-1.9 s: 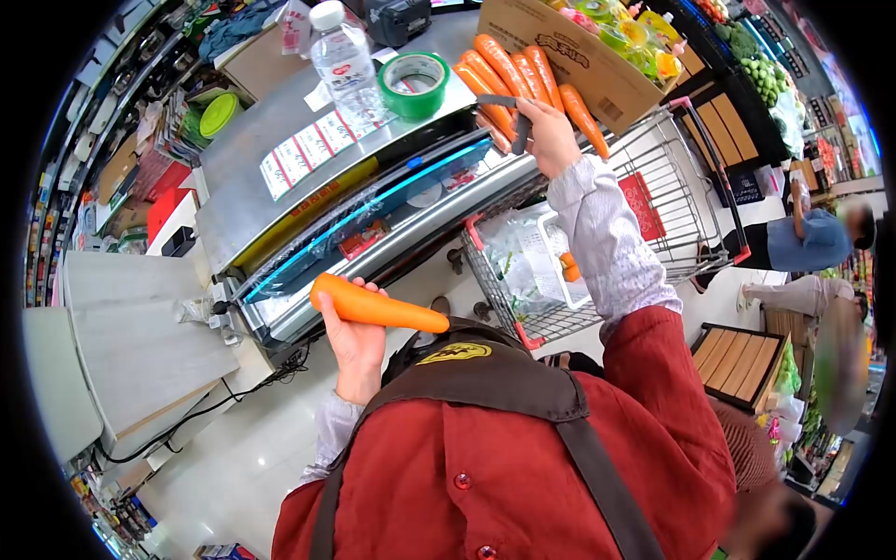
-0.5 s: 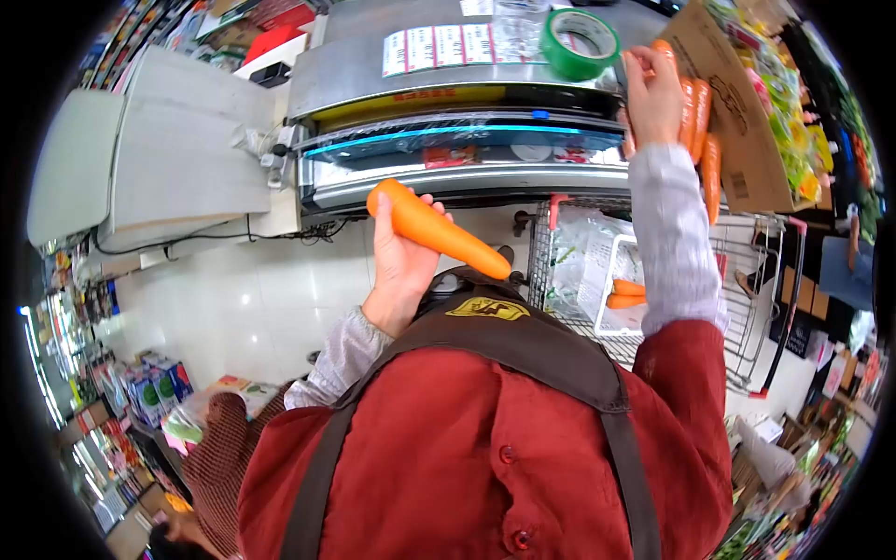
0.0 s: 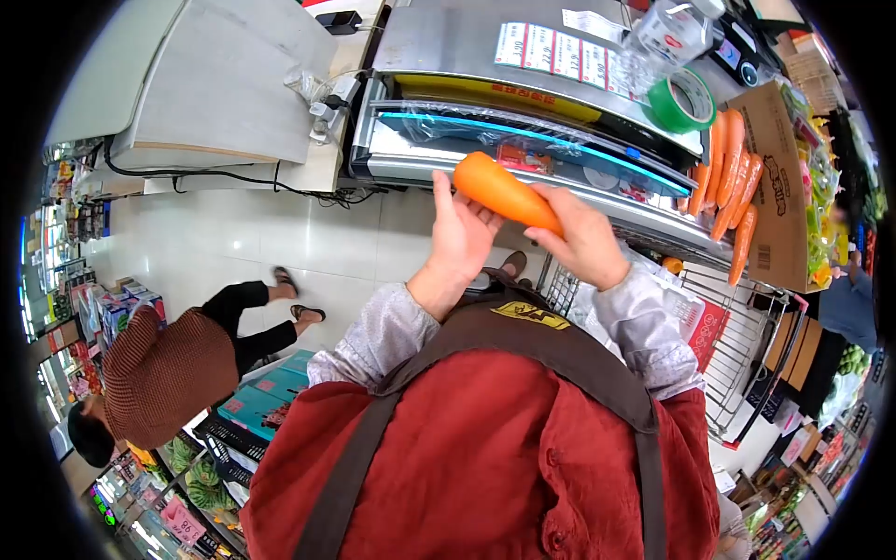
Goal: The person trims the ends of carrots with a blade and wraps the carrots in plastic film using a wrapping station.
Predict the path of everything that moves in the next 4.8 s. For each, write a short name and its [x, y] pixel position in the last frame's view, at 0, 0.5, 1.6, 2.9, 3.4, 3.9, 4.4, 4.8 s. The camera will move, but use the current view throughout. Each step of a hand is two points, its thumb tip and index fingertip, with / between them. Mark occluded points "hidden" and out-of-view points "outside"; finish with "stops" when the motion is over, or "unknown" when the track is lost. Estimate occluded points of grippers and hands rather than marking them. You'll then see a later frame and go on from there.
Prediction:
large orange carrot: [507, 193] [472, 103] [461, 107] [470, 80] [461, 194] [468, 188] [476, 181] [463, 168]
clear plastic wrapping film: [462, 123] [419, 119] [437, 126] [470, 95] [464, 152] [466, 152] [463, 142] [466, 133]
left hand: [431, 173]/[480, 172] [405, 127]/[418, 136] [396, 117]/[394, 120] [444, 81]/[434, 61] [429, 178]/[409, 177] [389, 160]/[412, 164] [442, 165]/[453, 151] [433, 141]/[454, 149]
right hand: [532, 235]/[538, 188] [508, 133]/[501, 85] [497, 136]/[481, 92] [516, 94]/[528, 79] [510, 182]/[519, 186] [509, 174]/[523, 187] [517, 162]/[535, 160] [494, 194]/[492, 155]

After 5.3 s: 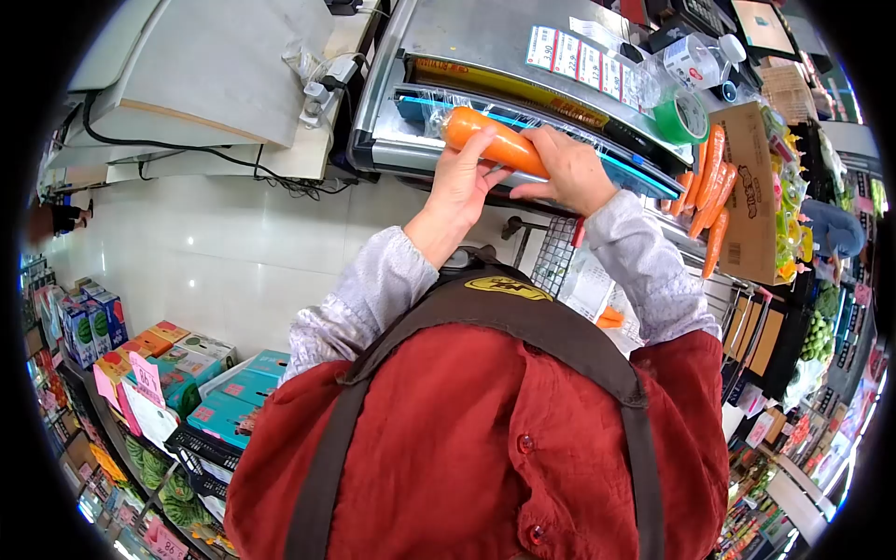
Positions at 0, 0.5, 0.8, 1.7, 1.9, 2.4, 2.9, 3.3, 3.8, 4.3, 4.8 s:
large orange carrot: [497, 143] [520, 149] [487, 195] [500, 172] [499, 172] [504, 209] [424, 237] [411, 203] [446, 179] [475, 176] [510, 189]
clear plastic wrapping film: [501, 119] [460, 111] [494, 149] [465, 119] [466, 117] [453, 128] [539, 130] stops
left hand: [485, 126]/[487, 122] [497, 145]/[511, 136] [486, 195]/[484, 170] [493, 148]/[483, 147] [495, 145]/[486, 144] [497, 186]/[490, 177] [432, 211]/[413, 211] [450, 197]/[420, 180] [488, 190]/[456, 155] [515, 203]/[486, 146] [536, 222]/[524, 155]
right hand: [521, 177]/[527, 141] [562, 202]/[554, 146] [518, 229]/[514, 190] [506, 137]/[510, 95] [507, 137]/[509, 94] [501, 134]/[504, 99] [501, 130]/[508, 102] [510, 143]/[512, 97] [486, 184]/[501, 167] [512, 202]/[529, 175] [572, 173]/[583, 165]

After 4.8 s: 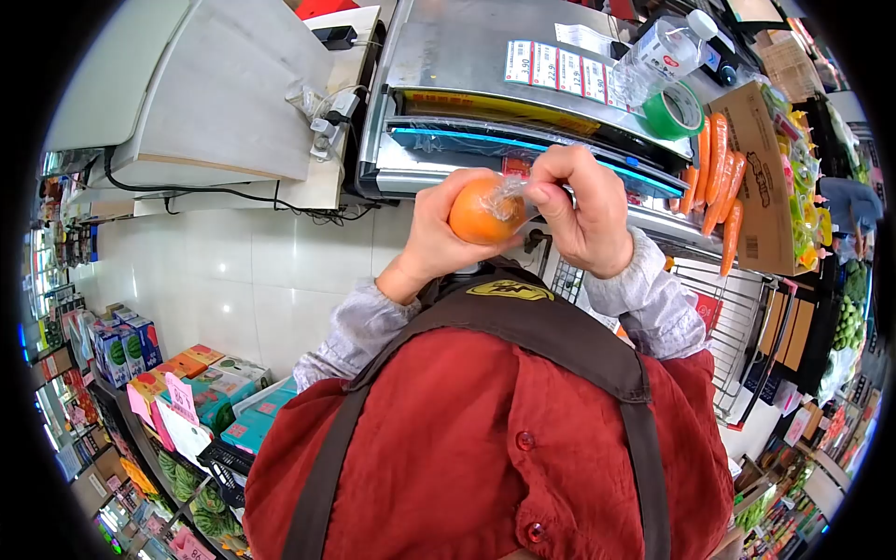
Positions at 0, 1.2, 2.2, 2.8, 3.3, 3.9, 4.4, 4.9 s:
large orange carrot: [486, 210] [433, 150] [478, 156] [644, 180] [747, 207] [750, 166] [751, 159] [742, 186]
left hand: [515, 238]/[495, 176] [410, 93]/[415, 94] [403, 78]/[449, 85] [660, 176]/[636, 140] [691, 254]/[683, 229] unknown
right hand: [523, 190]/[534, 181] [497, 235]/[517, 181] [538, 212]/[537, 212] [591, 235]/[624, 217] [718, 239]/[726, 245] [736, 188]/[747, 197] [746, 175]/[754, 182] [728, 214]/[738, 213]

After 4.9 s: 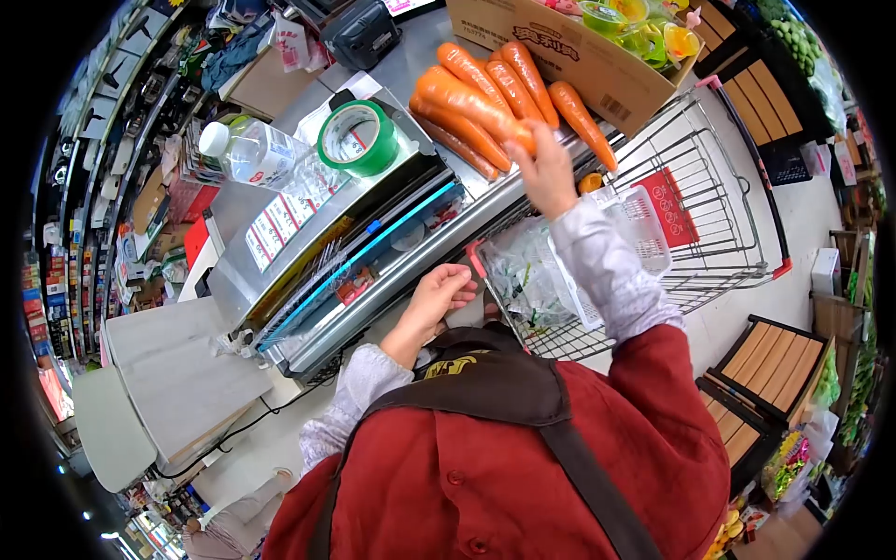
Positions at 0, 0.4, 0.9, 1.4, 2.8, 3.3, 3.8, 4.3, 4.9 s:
large orange carrot: [473, 111] [500, 151] [616, 267] [594, 233] [593, 249] stops
thick orange carrot: [604, 260] [604, 260] [604, 260] [604, 260] [549, 319] [399, 301] [397, 323] [483, 299] [507, 311]
small grey metal blade: hidden hidden hidden hidden hidden [436, 136] [512, 193] [531, 323] [547, 328]
left hand: [463, 270]/[467, 270] [465, 273]/[469, 274] [513, 285]/[515, 288] [505, 297]/[503, 302] [541, 335]/[564, 279] [389, 355]/[370, 309] [378, 356]/[380, 324] [496, 345]/[485, 317] [531, 344]/[520, 319]
right hand: [509, 142]/[525, 123] [523, 196]/[533, 184] [608, 289]/[595, 291] [581, 242]/[584, 252] [574, 307]/[562, 306] [406, 115]/[429, 105] [513, 182]/[502, 177] [533, 350]/[528, 338] [550, 346]/[551, 338]

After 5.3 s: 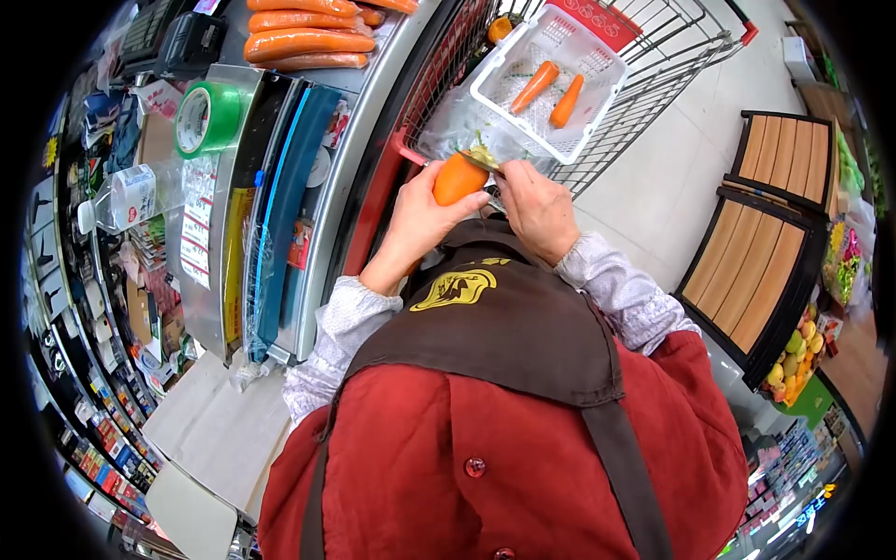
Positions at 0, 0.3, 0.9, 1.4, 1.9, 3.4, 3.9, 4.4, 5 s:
thick orange carrot: [459, 179] [463, 182] [478, 184] [485, 188] [448, 186] [315, 286] [311, 225] [251, 241] [245, 273]
small grey metal blade: [483, 164] [486, 170] [502, 173] [530, 187] [532, 193] hidden hidden hidden hidden
clear plastic wrapping film: [260, 259] [260, 259] [260, 259] [260, 259] [260, 259] [260, 259] [260, 259] [263, 298] [268, 316]
left hand: [480, 194]/[461, 174] [488, 203]/[463, 175] [500, 206]/[479, 182] [506, 208]/[487, 181] [475, 221]/[444, 163] [280, 340]/[261, 326] [267, 337]/[271, 338] [252, 338]/[262, 333] [256, 369]/[265, 370]
right hand: [500, 186]/[506, 178] [500, 190]/[509, 190] [512, 187]/[515, 182] [529, 196]/[535, 195] [543, 210]/[540, 196] [369, 311]/[374, 293] [300, 295]/[272, 272] [250, 303]/[219, 290] [241, 311]/[214, 313]

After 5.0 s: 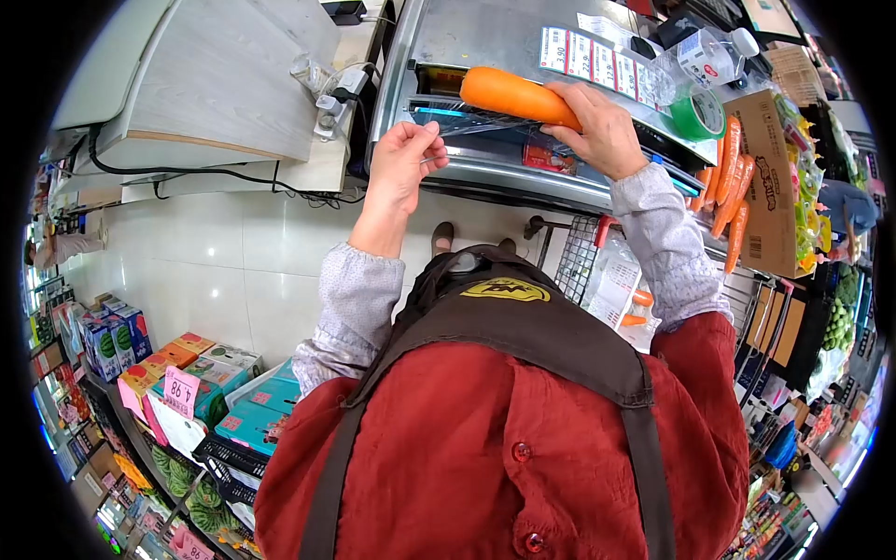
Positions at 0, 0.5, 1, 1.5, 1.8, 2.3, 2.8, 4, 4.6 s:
thick orange carrot: [522, 98] [513, 105] [522, 105] [515, 96] [523, 97] [517, 96] [531, 101] [540, 104] [525, 98]
clear plastic wrapping film: [473, 127] [473, 130] [473, 120] [504, 111] [512, 112] [509, 112] [520, 118] [534, 119] [515, 112]
left hand: [432, 123]/[427, 136] [427, 120]/[418, 132] [431, 102]/[428, 114] [481, 112]/[490, 66] stops
right hand: [550, 127]/[553, 88] [536, 130]/[537, 87] [514, 128]/[533, 81] [514, 117]/[535, 82] [538, 127]/[563, 92] [558, 115]/[563, 103] [645, 196]/[650, 192] [614, 121]/[622, 122] [551, 124]/[572, 94]

